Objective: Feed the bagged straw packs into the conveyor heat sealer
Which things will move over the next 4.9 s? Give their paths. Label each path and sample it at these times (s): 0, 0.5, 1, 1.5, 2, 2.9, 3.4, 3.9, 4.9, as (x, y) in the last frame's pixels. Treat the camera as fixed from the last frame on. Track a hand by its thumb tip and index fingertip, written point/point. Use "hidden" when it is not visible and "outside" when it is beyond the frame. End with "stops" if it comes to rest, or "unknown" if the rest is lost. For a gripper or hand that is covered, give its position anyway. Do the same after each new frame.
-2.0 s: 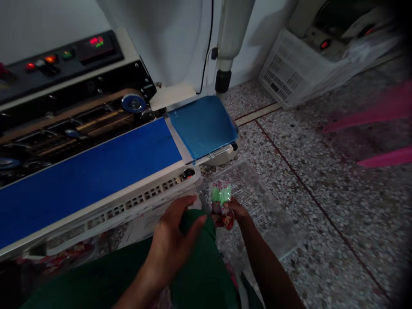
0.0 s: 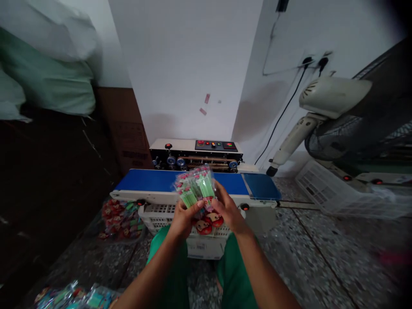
bunch of bagged green straw packs: (200, 197) (204, 169) (201, 169) (199, 169) (202, 169) (201, 171) (196, 170) (198, 172) (202, 174)
left hand: (204, 202)/(204, 196) (213, 175)/(210, 172) (206, 174)/(203, 169) (204, 173)/(200, 169) (205, 172)/(201, 169) (206, 178)/(207, 174) (205, 175)/(204, 171) (205, 179)/(204, 176) (210, 180)/(208, 177)
right hand: (211, 201)/(210, 180) (217, 162)/(215, 160) (218, 163)/(215, 163) (211, 165)/(210, 163) (213, 166)/(212, 166) (211, 167)/(210, 168) (221, 164)/(218, 164) unknown

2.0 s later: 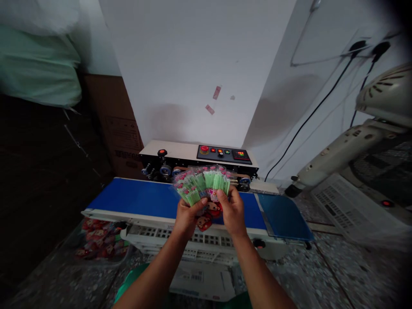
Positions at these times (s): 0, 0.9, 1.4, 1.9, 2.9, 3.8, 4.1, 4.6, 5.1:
bunch of bagged green straw packs: (203, 193) (202, 198) (194, 196) (198, 197) (204, 199) (204, 201) (206, 201) (201, 202) (205, 202)
bagged green straw pack: hidden hidden (225, 188) hidden hidden (122, 186) hidden hidden hidden
bagged green straw pack: hidden hidden hidden hidden hidden (260, 200) (240, 199) (199, 194) (151, 188)
bagged green straw pack: hidden hidden hidden hidden hidden hidden hidden (253, 190) (248, 199)
left hand: (208, 199)/(203, 191) (209, 211)/(210, 202) (207, 206)/(206, 197) (208, 209)/(206, 203) (214, 211)/(212, 203) stops
right hand: (221, 191)/(219, 189) (218, 193)/(215, 191) (231, 188)/(227, 185) unknown

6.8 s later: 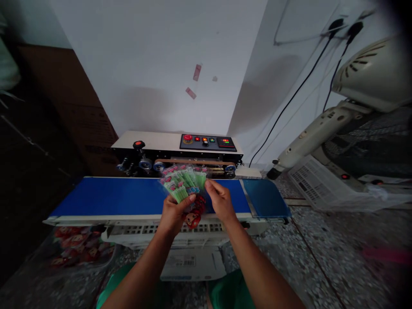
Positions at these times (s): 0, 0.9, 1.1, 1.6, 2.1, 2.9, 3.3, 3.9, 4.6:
bagged green straw pack: hidden (228, 188) (207, 183) (207, 183) (207, 183) hidden hidden hidden hidden
bagged green straw pack: hidden hidden hidden (230, 179) (234, 184) (159, 186) (159, 186) hidden hidden
bagged green straw pack: hidden hidden hidden hidden hidden (207, 185) (249, 183) (213, 189) (213, 189)
right hand: (208, 184)/(201, 182) (232, 173)/(231, 173) (208, 182)/(202, 183) (238, 174)/(235, 174) (240, 177)/(239, 177) (216, 181)/(210, 179) (255, 176)/(252, 177) (218, 178)/(214, 177) (227, 178)/(223, 181)

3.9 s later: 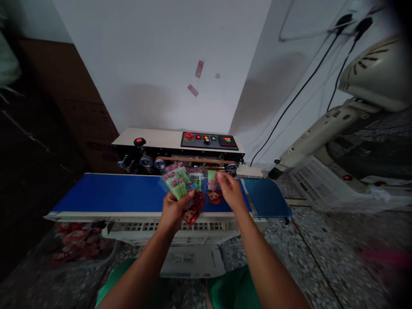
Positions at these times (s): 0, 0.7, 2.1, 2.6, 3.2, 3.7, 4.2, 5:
bunch of bagged green straw packs: (182, 190) (182, 190) (185, 191) (183, 190) (190, 191) (184, 192) (189, 195) (184, 195)
bagged green straw pack: hidden hidden hidden (247, 180) (219, 187) (219, 187) (219, 187) hidden
bagged green straw pack: hidden hidden hidden hidden hidden (225, 178) (237, 186) (159, 185)
right hand: (219, 176)/(215, 176) (228, 176)/(224, 180) (225, 173)/(222, 170) (251, 174)/(248, 175) (230, 172)/(226, 171) (235, 173)/(230, 176) (243, 176)/(242, 178) (250, 173)/(246, 175)

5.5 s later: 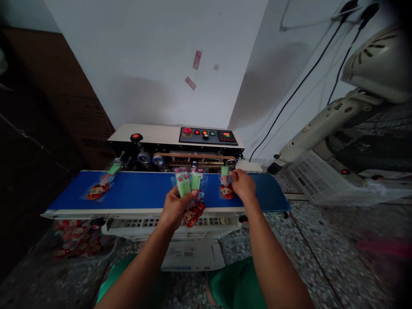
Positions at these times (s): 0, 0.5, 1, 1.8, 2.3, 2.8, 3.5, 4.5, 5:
bunch of bagged green straw packs: (189, 193) (186, 194) (188, 194) (193, 196) (195, 195) (191, 197) (194, 197) (216, 184) (216, 184)
bagged green straw pack: (226, 183) (177, 177) (177, 177) hidden hidden hidden hidden hidden hidden
bagged green straw pack: hidden (198, 188) (246, 180) (198, 176) (198, 176) (198, 176) hidden hidden hidden
bagged green straw pack: hidden hidden hidden hidden hidden (249, 182) (192, 175) (192, 175) hidden
left hand: (197, 192)/(194, 187) (197, 190)/(195, 185) (198, 192)/(193, 188) (201, 193)/(199, 186) (202, 192)/(201, 186) (199, 191)/(197, 185) (197, 188)/(199, 181) (195, 189)/(195, 185) (85, 269)/(92, 274)
right hand: (230, 172)/(230, 173) (206, 184)/(203, 183) (252, 172)/(249, 172) (207, 183)/(202, 186) (206, 185)/(203, 187) (254, 175)/(251, 176) (204, 189)/(199, 187) (242, 165)/(240, 165) (118, 304)/(106, 302)

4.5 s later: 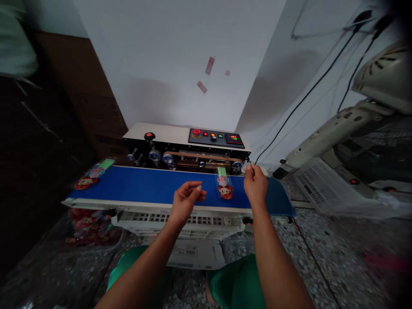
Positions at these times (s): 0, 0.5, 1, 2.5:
left hand: (204, 187)/(203, 183) (100, 254)/(105, 260) (74, 305)/(72, 299) outside
right hand: (249, 167)/(246, 167) (133, 284)/(123, 281) outside outside

